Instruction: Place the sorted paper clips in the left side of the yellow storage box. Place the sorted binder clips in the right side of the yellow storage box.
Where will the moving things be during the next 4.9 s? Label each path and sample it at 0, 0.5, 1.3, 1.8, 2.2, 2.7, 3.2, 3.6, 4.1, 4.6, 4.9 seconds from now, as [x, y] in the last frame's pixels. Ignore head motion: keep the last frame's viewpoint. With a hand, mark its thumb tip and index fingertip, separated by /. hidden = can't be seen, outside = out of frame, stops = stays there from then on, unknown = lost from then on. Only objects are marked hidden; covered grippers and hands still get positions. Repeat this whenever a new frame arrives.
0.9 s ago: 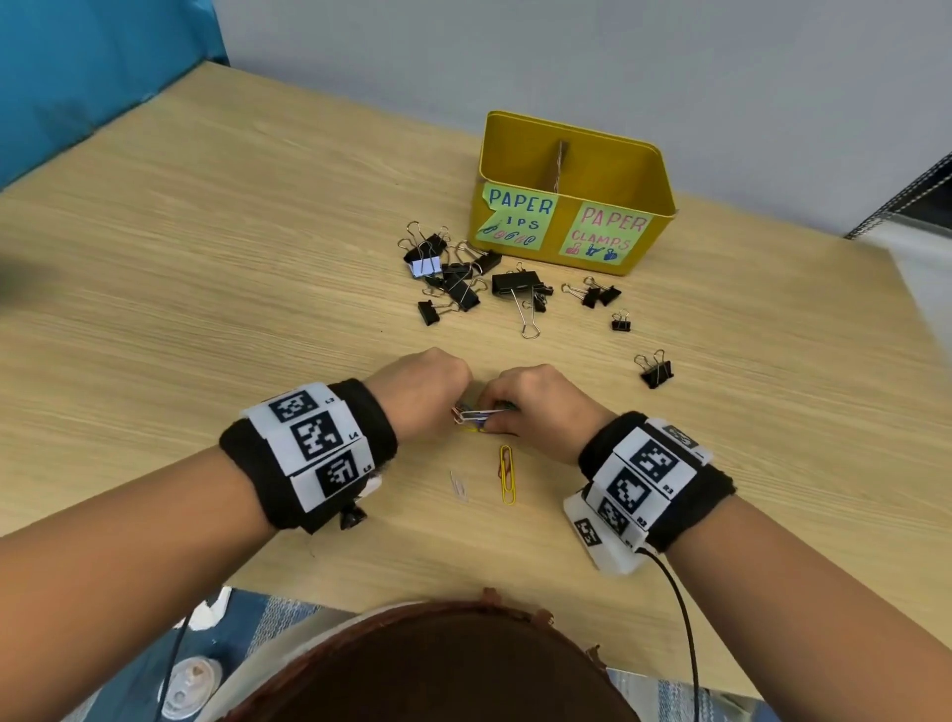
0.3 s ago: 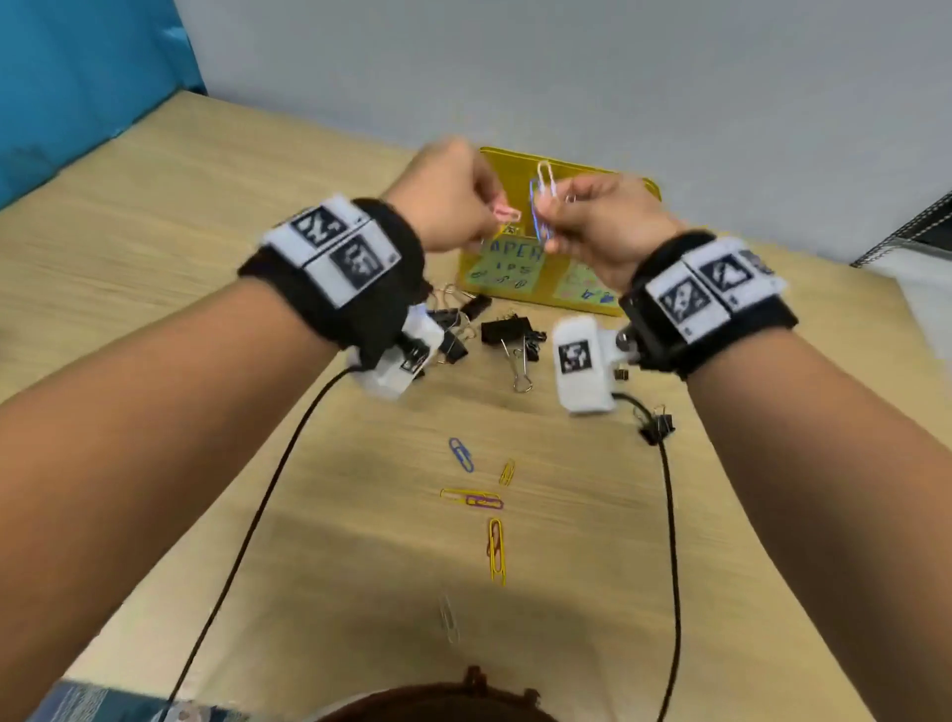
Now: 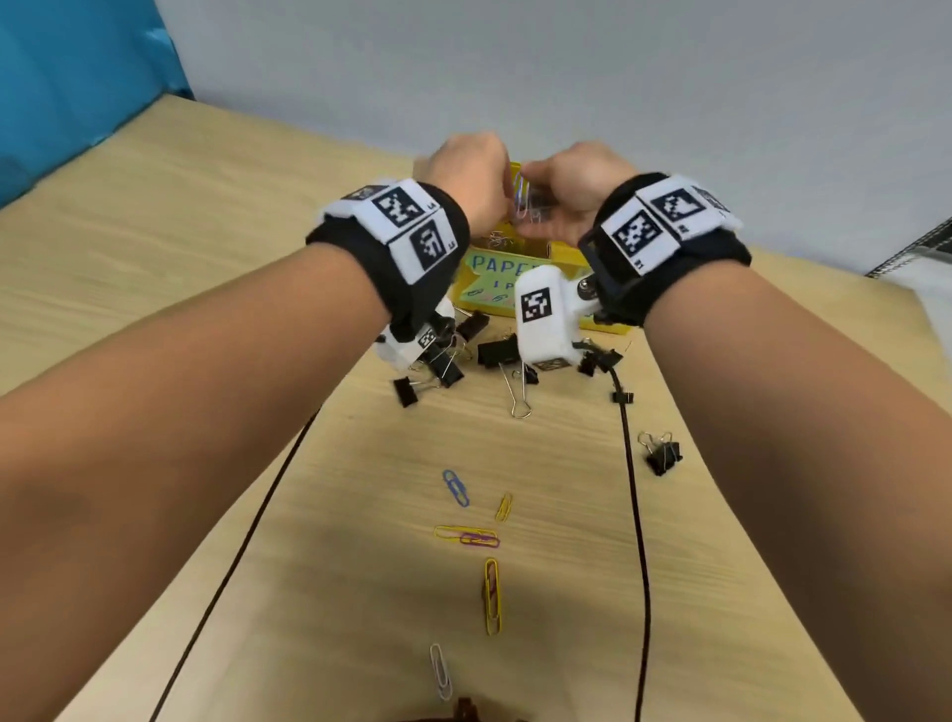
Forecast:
blue paper clip: [455, 487] [455, 487] [440, 666] [418, 632] [412, 623] [415, 539] [515, 208] hidden hidden hidden hidden
bunch of yellow paper clips: [491, 594] [491, 594] [491, 594] [488, 580] [488, 566] [506, 513] [535, 188] hidden hidden hidden hidden
bunch of black and lilac binder clips: [402, 340] [402, 340] [402, 340] [402, 340] [402, 340] [402, 340] [402, 340] [402, 340] [402, 340] [422, 336] [408, 327]
left hand: [508, 197]/[509, 191] [453, 473]/[475, 452] [433, 661]/[449, 645] [409, 635]/[415, 623] [399, 624]/[406, 616] [398, 534]/[401, 550] [499, 216]/[504, 217] [522, 204]/[506, 212] [453, 286]/[451, 226] [424, 374]/[429, 318] [406, 350]/[420, 318]
right hand: [520, 174]/[516, 180] [511, 474]/[489, 460] [466, 545]/[468, 521] [498, 611]/[472, 558] [496, 584]/[504, 556] [504, 534]/[505, 508] [538, 181]/[543, 207] [547, 210]/[532, 191] [514, 524]/[509, 521] [545, 198]/[515, 184] [435, 381]/[431, 321]

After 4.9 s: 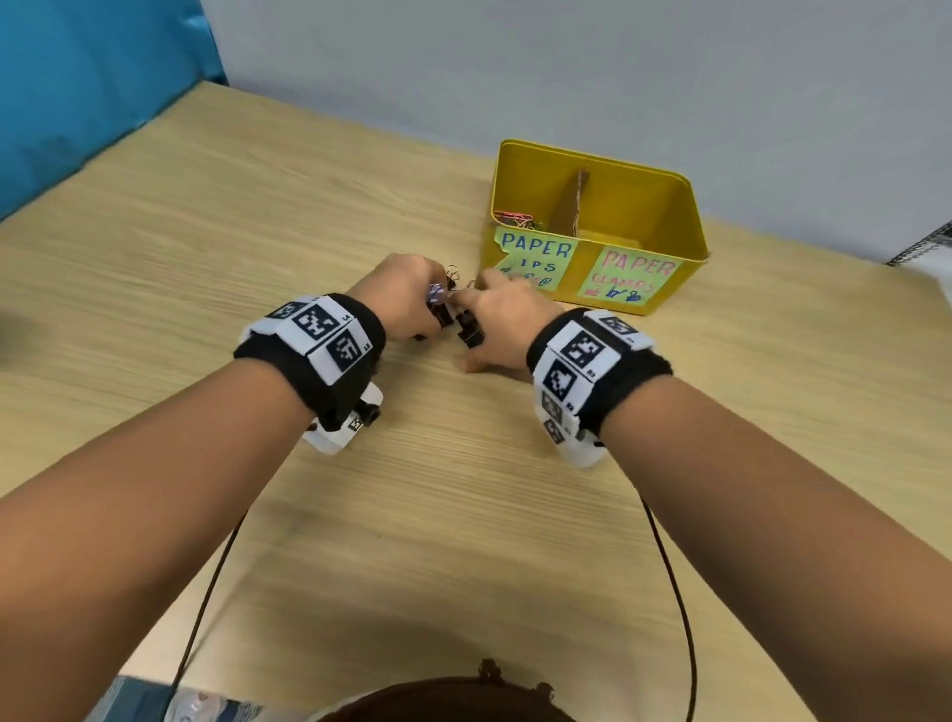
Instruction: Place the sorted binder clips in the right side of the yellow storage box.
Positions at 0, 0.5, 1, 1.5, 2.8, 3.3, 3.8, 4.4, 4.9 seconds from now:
bunch of black and lilac binder clips: [439, 302] [426, 298] [610, 174] hidden hidden hidden hidden hidden hidden
bunch of black binder clips: [470, 329] [497, 344] [700, 143] hidden hidden hidden hidden hidden hidden
large black binder clip: [528, 329] [528, 329] [528, 329] [528, 329] hidden [721, 207] [645, 368] [608, 418] [614, 406]
medium black binder clip: hidden hidden [516, 339] [516, 339] [514, 359] [565, 299] [645, 205] hidden hidden
pair of small black binder clips: [621, 341] [621, 341] [621, 341] [621, 341] [621, 341] [621, 341] [621, 341] [578, 370] [546, 393]
left hand: [436, 324]/[449, 295] [419, 308]/[435, 283] [596, 180]/[613, 148] [564, 184]/[550, 140] [521, 365]/[527, 343] [564, 322]/[571, 295] [662, 219]/[657, 179] [577, 432]/[601, 399] [549, 404]/[567, 391]
right hand: [463, 354]/[459, 298] [493, 357]/[472, 343] [681, 136]/[711, 81] [678, 246]/[655, 225] [567, 357]/[564, 349] [682, 194]/[699, 185] [716, 227]/[706, 213] [609, 439]/[641, 363] [614, 432]/[640, 376]

